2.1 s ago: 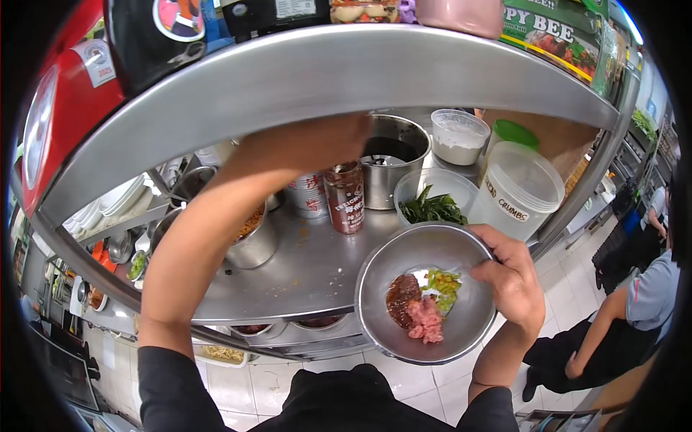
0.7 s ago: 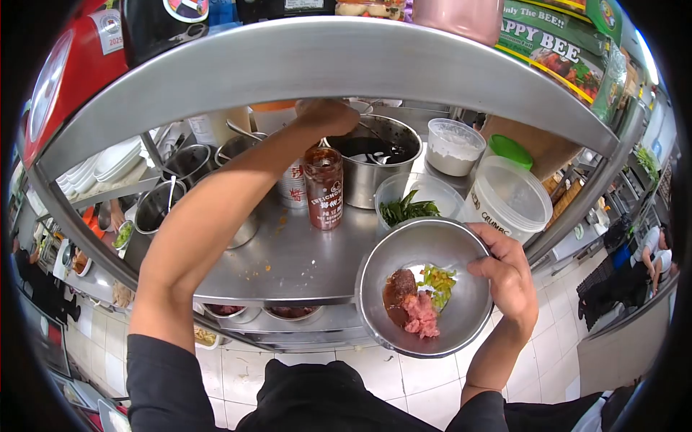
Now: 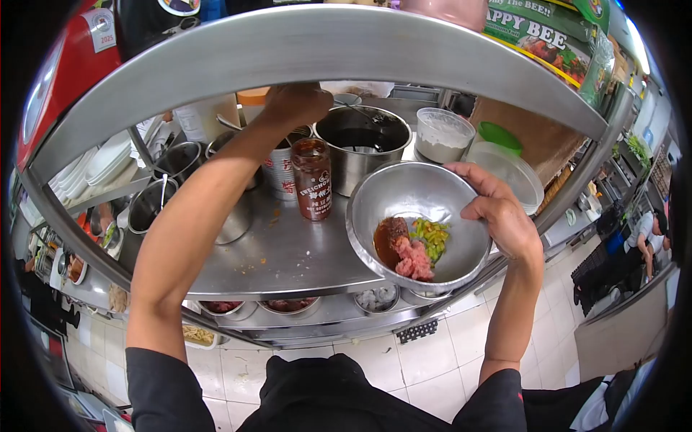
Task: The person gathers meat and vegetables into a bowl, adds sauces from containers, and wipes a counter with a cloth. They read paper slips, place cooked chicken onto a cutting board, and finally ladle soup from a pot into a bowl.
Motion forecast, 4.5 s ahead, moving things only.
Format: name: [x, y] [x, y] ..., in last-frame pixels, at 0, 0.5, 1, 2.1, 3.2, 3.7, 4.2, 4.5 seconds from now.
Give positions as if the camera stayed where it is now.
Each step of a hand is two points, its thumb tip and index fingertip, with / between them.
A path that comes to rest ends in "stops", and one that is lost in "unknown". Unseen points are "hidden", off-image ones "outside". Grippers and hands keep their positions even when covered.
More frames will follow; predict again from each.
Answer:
steel bowl of minced meat and vegetables: [418, 227] [407, 200] [403, 200] [139, 371] [80, 366] [52, 297] [51, 276] [49, 265]
long metal spoon: [358, 110] [355, 104] [359, 187] hidden hidden hidden hidden hidden
crumpled beige cloth: hidden hidden hidden [72, 325] [102, 271] [99, 266] stops
left hand: [322, 90]/[314, 81] [292, 90]/[284, 95] [283, 186]/[281, 180] [126, 372]/[131, 380] [87, 383]/[85, 382] [54, 309]/[53, 308] [51, 286]/[50, 285] [50, 273]/[49, 273]
right hand: [471, 207]/[448, 171] [463, 192]/[445, 161] [461, 188]/[444, 152] [154, 359]/[143, 331] [108, 276]/[108, 260] [105, 268]/[106, 254] [102, 259]/[107, 251] [97, 262]/[102, 258]

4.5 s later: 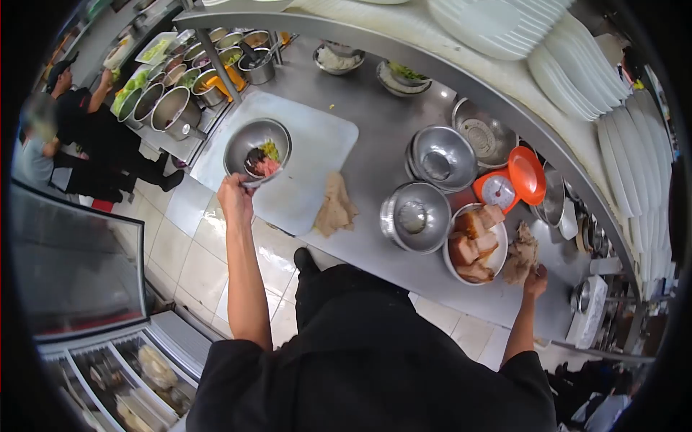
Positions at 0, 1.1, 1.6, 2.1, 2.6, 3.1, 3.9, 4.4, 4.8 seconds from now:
steel bowl of minced meat and vegetables: [257, 151] [237, 137] [237, 137] [237, 137] [237, 137] [259, 153] [267, 160] [264, 155] [232, 150]
white oval plate: hidden [663, 152] [658, 149] [650, 222] [271, 95] [294, 81] [299, 74] stops
left hand: [242, 174]/[240, 175] [208, 137]/[210, 141] [285, 186]/[282, 194] [379, 200]/[386, 199] [240, 95]/[247, 103] [273, 80]/[280, 84] [248, 149]/[253, 151] [239, 162]/[243, 165] [209, 159]/[212, 165]

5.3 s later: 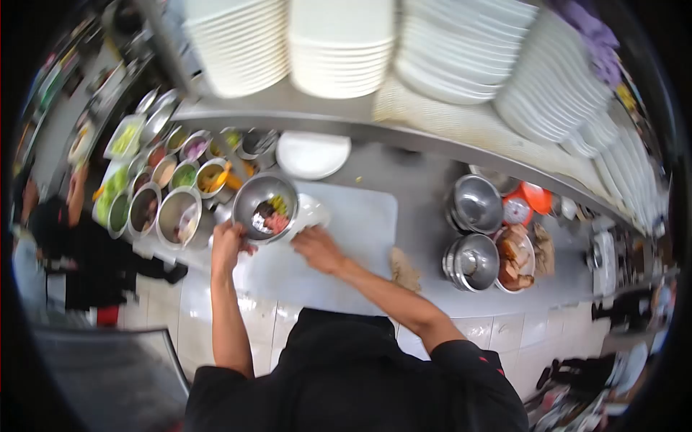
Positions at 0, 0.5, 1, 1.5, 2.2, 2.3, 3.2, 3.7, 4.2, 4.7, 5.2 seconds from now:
steel bowl of minced meat and vegetables: [265, 207] [288, 217] stops
small white dish: hidden [608, 120] [638, 114] [590, 318] [482, 291] [461, 279] [428, 181] [428, 181] [428, 181] hidden hidden
small white dish: hidden hidden [636, 147] [592, 127] [544, 238] [463, 208] [379, 157] stops
left hand: [241, 224]/[244, 227] [261, 215]/[252, 214] [596, 191]/[597, 179] [618, 126]/[609, 113] [555, 242]/[543, 231] [479, 206]/[458, 200] [385, 216]/[381, 212] [489, 353]/[480, 352] [539, 342]/[533, 341] [567, 242]/[563, 243] [558, 216]/[554, 210]
right hand: [296, 249]/[293, 241] [603, 125]/[615, 116] unknown

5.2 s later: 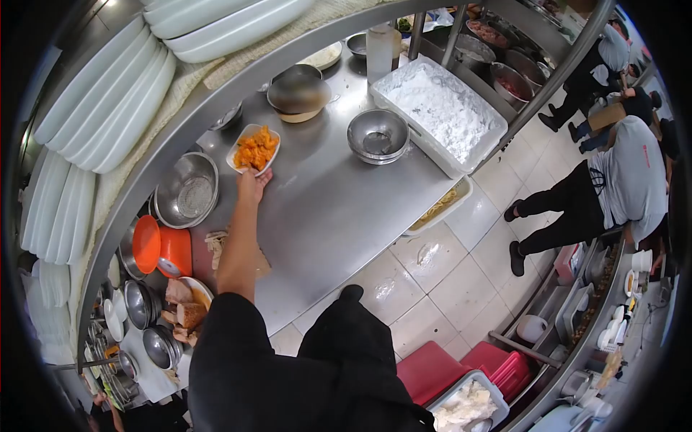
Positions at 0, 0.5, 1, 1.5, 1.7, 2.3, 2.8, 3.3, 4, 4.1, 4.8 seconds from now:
white dish of orange food: [254, 150] [444, 243] [576, 346] [592, 352] [590, 352] [590, 352] [590, 352] [590, 352] [590, 352] hidden hidden
empty steel bowl: hidden hidden hidden hidden hidden hidden hidden [252, 85] [294, 216] [313, 240] [304, 288]
empty steel bowl: hidden hidden hidden hidden hidden hidden hidden hidden [324, 242] [345, 260] [409, 189]
left hand: [255, 168]/[254, 161] [412, 260]/[414, 234] [565, 337]/[565, 332] [585, 349]/[583, 346] [562, 354]/[558, 356] [255, 141]/[256, 142] [211, 110]/[212, 111] [238, 94]/[240, 93] [275, 243]/[274, 238] [291, 267]/[291, 262] [291, 309]/[293, 314]
right hand: [400, 401]/[398, 401] [475, 311]/[479, 295] [472, 381]/[471, 379] [473, 386]/[471, 383] [481, 371]/[481, 366] [442, 295]/[441, 290] [422, 315]/[422, 310] [416, 338]/[416, 336] [362, 214]/[349, 212] [356, 221]/[338, 221] [440, 195]/[426, 191]

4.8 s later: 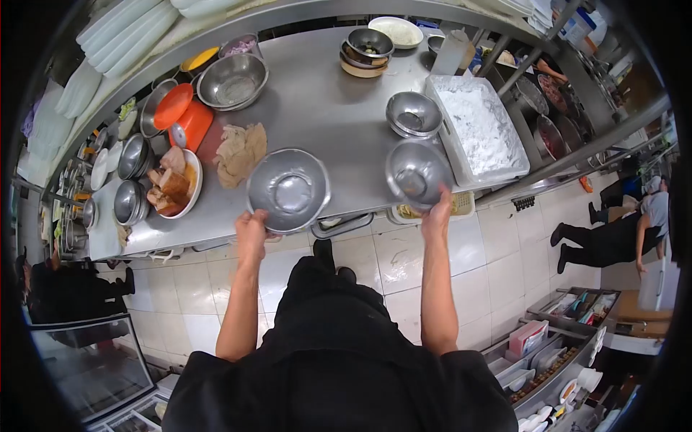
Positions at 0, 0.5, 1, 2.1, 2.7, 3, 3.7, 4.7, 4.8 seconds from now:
crumpled beige cloth: [240, 153] [240, 153] [237, 160] [229, 223] [333, 180] stops
empty steel bowl: [288, 190] [276, 204] [219, 291] [199, 222] [255, 178] stops
empty steel bowl: [418, 174] [410, 111] stops
white paper order slips: hidden hidden hidden hidden hidden hidden hidden [140, 33] [115, 62]
left hand: [264, 207]/[264, 214] [260, 220]/[263, 220] [219, 307]/[223, 310] [189, 230]/[188, 234] [228, 161]/[214, 166] outside unknown
right hand: [442, 182]/[432, 177] [391, 121]/[417, 114] [220, 169]/[216, 137] [219, 248]/[214, 230] [431, 72]/[442, 56] outside unknown

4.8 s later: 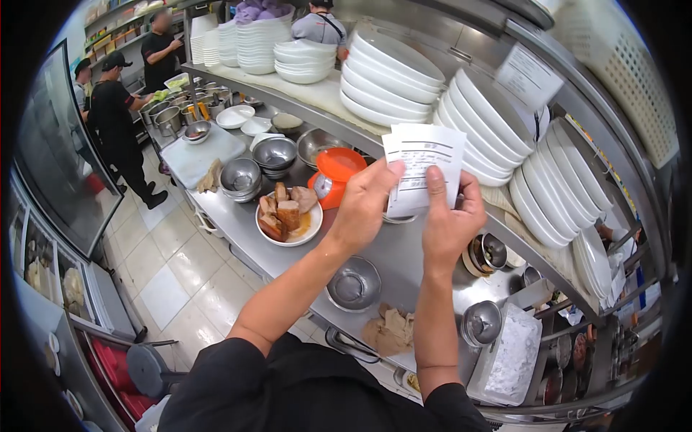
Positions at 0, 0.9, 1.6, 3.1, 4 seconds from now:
white paper order slips: [424, 167] [233, 271] [234, 222] [302, 269] hidden
printed paper slip: [528, 77] [535, 91] hidden hidden hidden
left hand: [399, 168]/[417, 157] [228, 270]/[233, 260] [222, 234]/[227, 221] [293, 276]/[293, 261] [302, 419]/[306, 423]
right hand: [434, 169]/[442, 172] [541, 93]/[540, 99] [252, 225]/[255, 208] [316, 273]/[319, 267] [629, 274]/[629, 280]

